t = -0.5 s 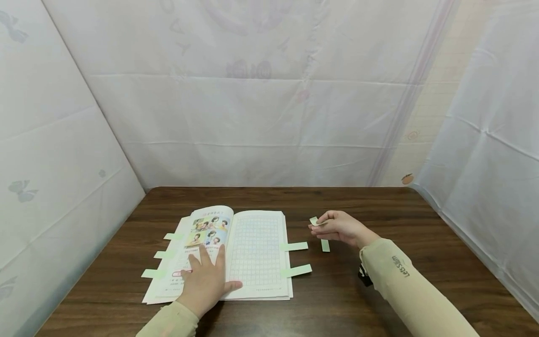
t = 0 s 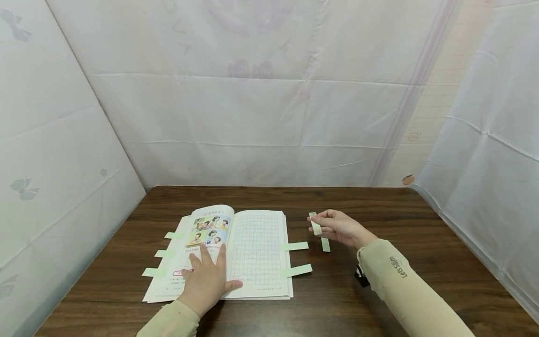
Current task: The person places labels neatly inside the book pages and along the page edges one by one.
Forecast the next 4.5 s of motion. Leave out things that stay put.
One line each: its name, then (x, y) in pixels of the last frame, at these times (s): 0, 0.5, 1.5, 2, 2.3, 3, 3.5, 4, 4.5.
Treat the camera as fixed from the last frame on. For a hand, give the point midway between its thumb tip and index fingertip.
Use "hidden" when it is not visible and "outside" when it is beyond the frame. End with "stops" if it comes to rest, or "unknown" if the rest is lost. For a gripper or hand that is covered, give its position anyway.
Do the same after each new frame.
light green sticky label: (315, 225) (310, 226) (310, 233) (310, 234) (309, 235) (302, 223) (296, 222) (294, 223) (291, 227)
right hand: (307, 220) (300, 223) (297, 227) (296, 227) (295, 227) (290, 223) (286, 222) (284, 223) (281, 226)

